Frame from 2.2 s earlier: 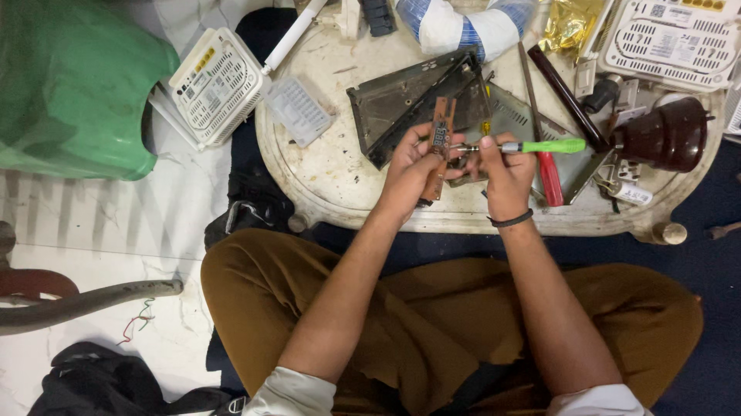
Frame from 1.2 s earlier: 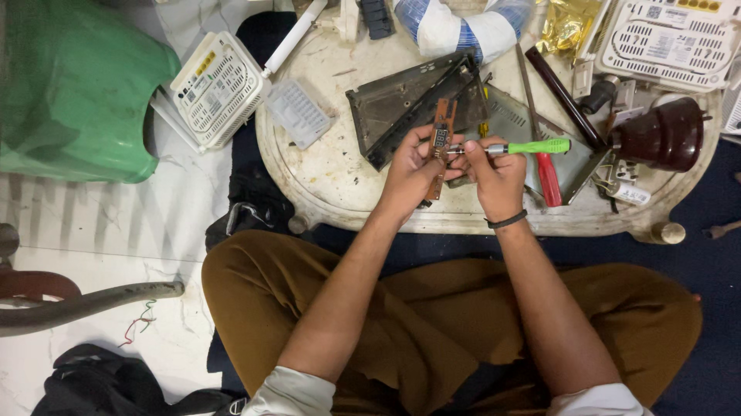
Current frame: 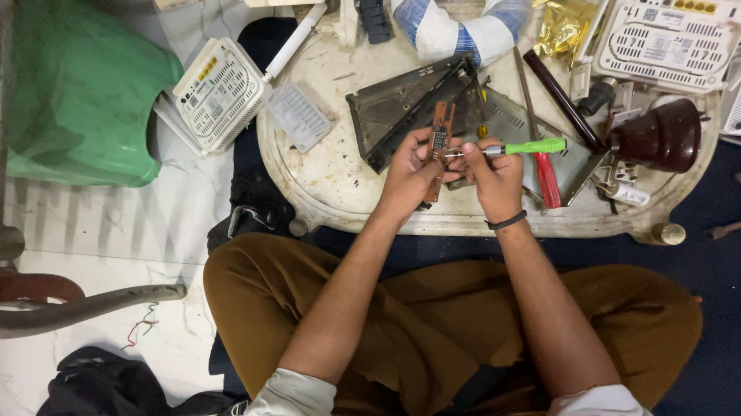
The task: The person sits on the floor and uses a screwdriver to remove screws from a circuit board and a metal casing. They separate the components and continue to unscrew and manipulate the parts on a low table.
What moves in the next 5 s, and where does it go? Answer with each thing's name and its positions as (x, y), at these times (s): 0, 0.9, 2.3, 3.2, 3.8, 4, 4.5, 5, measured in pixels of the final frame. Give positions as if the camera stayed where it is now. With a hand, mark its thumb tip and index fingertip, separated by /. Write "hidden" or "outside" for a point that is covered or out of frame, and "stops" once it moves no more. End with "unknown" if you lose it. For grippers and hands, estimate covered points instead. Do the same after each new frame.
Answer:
narrow brown circuit board: (438, 150) (438, 151) (438, 149) (437, 149) (437, 146) (429, 142) (431, 129) (430, 121)
left hand: (441, 162)/(441, 132) (441, 162)/(440, 132) (441, 161)/(440, 133) (440, 161)/(440, 133) (440, 158)/(438, 129) (431, 155)/(429, 122) (427, 157)/(430, 110) (424, 141)/(424, 110)
right hand: (468, 146)/(465, 158) (469, 144)/(464, 154) (469, 144)/(465, 155) (469, 145)/(465, 155) (473, 144)/(468, 154) (491, 140)/(478, 150) (475, 148)/(472, 147) (461, 155)/(466, 150)

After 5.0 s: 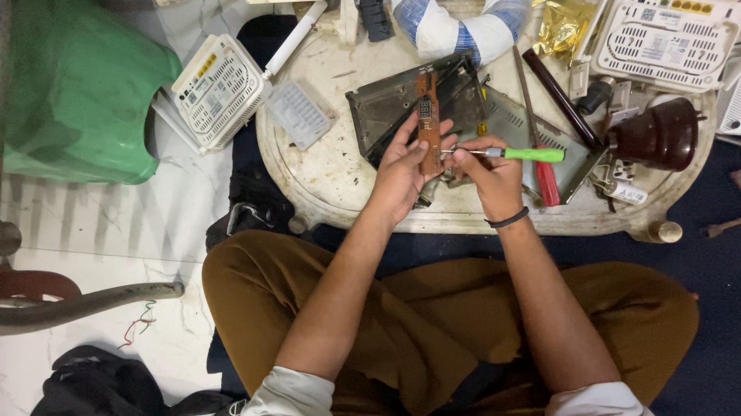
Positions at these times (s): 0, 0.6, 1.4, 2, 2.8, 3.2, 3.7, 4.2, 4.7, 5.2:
narrow brown circuit board: (430, 120) (435, 118) (435, 119) (435, 120) (436, 120) (436, 118) (450, 119) (468, 132) stops
green-handled screwdriver: (506, 153) (506, 148) (505, 149) (505, 148) (505, 148) (503, 149) (518, 146) (515, 131) stops
left hand: (424, 140)/(423, 109) (435, 147)/(443, 119) (435, 147)/(444, 120) (434, 147)/(444, 121) (434, 146)/(443, 121) (434, 145)/(443, 120) (439, 157)/(446, 120) (454, 167)/(461, 126) (459, 171)/(464, 128) (460, 171)/(462, 130)
right hand: (460, 154)/(465, 149) (461, 148)/(463, 150) (461, 148)/(463, 149) (461, 150)/(463, 149) (460, 150)/(463, 150) (460, 152)/(463, 151) (487, 139)/(476, 139) (470, 141)/(474, 134) (480, 140)/(473, 130) (477, 139)/(469, 131)

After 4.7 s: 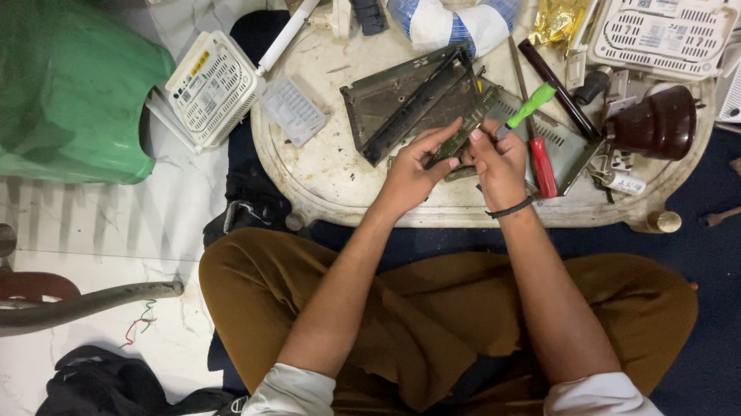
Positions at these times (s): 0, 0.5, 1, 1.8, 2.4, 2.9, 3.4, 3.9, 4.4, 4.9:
green-handled screwdriver: (513, 121) (510, 122) (511, 124) (501, 129) (503, 127) (502, 115) (453, 157) (451, 158) (473, 145) (485, 135)
left hand: (456, 165)/(460, 122) (457, 166)/(458, 124) (444, 152)/(448, 123) (447, 155)/(458, 141) (448, 151)/(461, 138) (443, 155)/(452, 129) (436, 166)/(445, 125) (436, 166)/(449, 126) (445, 164)/(456, 119) (455, 159)/(456, 115)
right hand: (477, 134)/(470, 124) (474, 133)/(465, 125) (476, 131)/(467, 126) (473, 129)/(462, 130) (476, 128)/(464, 134) (469, 129)/(481, 111) (458, 156)/(449, 137) (462, 151)/(451, 136) (463, 141)/(475, 125) (462, 135)/(467, 128)

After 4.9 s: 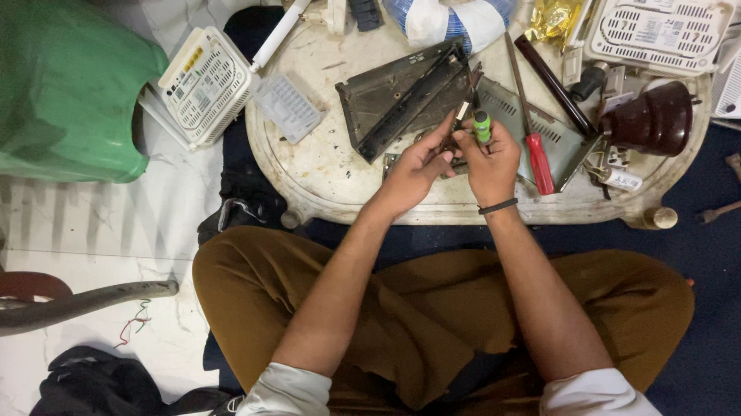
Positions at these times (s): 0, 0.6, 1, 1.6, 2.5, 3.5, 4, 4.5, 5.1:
narrow brown circuit board: (460, 114) (457, 114) (458, 113) (448, 113) (452, 117) (450, 117) (445, 114) (447, 121) (450, 123)
green-handled screwdriver: (483, 133) (477, 141) (475, 145) (525, 151) (491, 168) (483, 174) (487, 170) (488, 166) (494, 164)
left hand: (452, 157)/(453, 112) (450, 156)/(451, 113) (448, 155)/(450, 113) (438, 139)/(441, 111) (444, 139)/(447, 112) (440, 138)/(445, 113) (435, 137)/(440, 114) (439, 140)/(443, 116) (441, 141)/(446, 119)
right hand: (459, 133)/(464, 126) (455, 138)/(462, 130) (457, 138)/(465, 129) (505, 125)/(475, 130) (453, 146)/(460, 137) (448, 147)/(454, 142) (451, 143)/(459, 137) stops

